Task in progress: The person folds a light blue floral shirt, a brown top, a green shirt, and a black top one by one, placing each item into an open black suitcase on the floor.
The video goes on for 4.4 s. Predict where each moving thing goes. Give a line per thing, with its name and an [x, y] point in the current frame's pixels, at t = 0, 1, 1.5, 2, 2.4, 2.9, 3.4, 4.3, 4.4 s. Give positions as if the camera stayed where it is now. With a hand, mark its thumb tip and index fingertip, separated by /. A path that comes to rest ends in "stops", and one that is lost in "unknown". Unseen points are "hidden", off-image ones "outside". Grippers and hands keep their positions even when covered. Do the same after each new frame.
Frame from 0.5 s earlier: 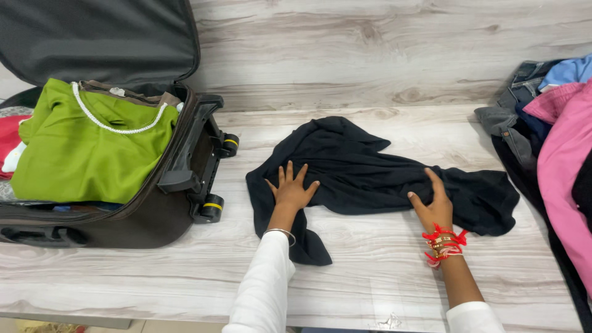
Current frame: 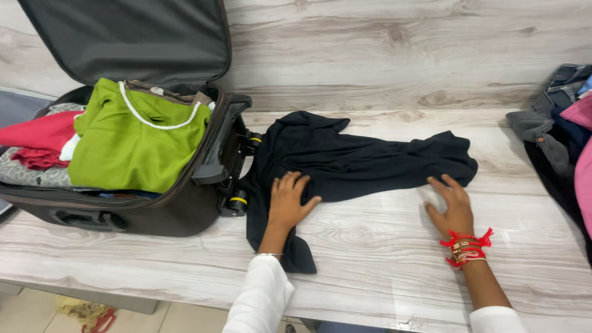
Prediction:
black short-sleeved top: [356, 166] [354, 178] [398, 215] [403, 253] [396, 236] [398, 241] [391, 249] [389, 258] [388, 257]
left hand: [319, 199]/[306, 176] [337, 226]/[332, 222] [344, 253]/[341, 248] [346, 206]/[345, 195] [317, 157]/[301, 144] [334, 168]/[328, 156] [356, 199]/[343, 177] [350, 193]/[328, 171] [350, 194]/[327, 172]
right hand: [428, 203]/[433, 179] [424, 204]/[421, 186] [491, 312]/[496, 305] [444, 226]/[445, 202] [471, 217]/[480, 200] [481, 212]/[499, 200] [470, 181]/[481, 159] [457, 270]/[455, 245] [454, 267]/[450, 248]

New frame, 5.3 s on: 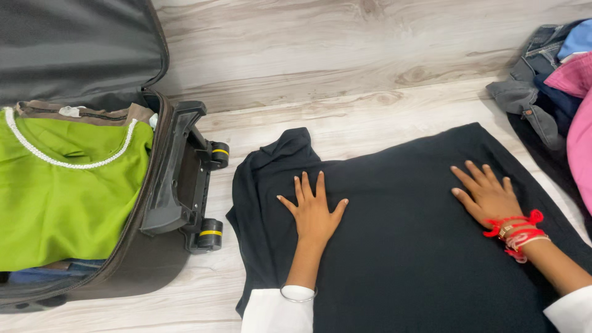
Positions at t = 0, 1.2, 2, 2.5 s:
black short-sleeved top: [398, 240] [408, 230] [418, 247] [414, 247]
left hand: [346, 202]/[319, 174] [320, 140]/[301, 126] [270, 274]/[266, 243] [286, 326]/[269, 285]
right hand: [454, 193]/[455, 168] [489, 192]/[489, 172] [473, 235]/[464, 204] [511, 271]/[505, 234]

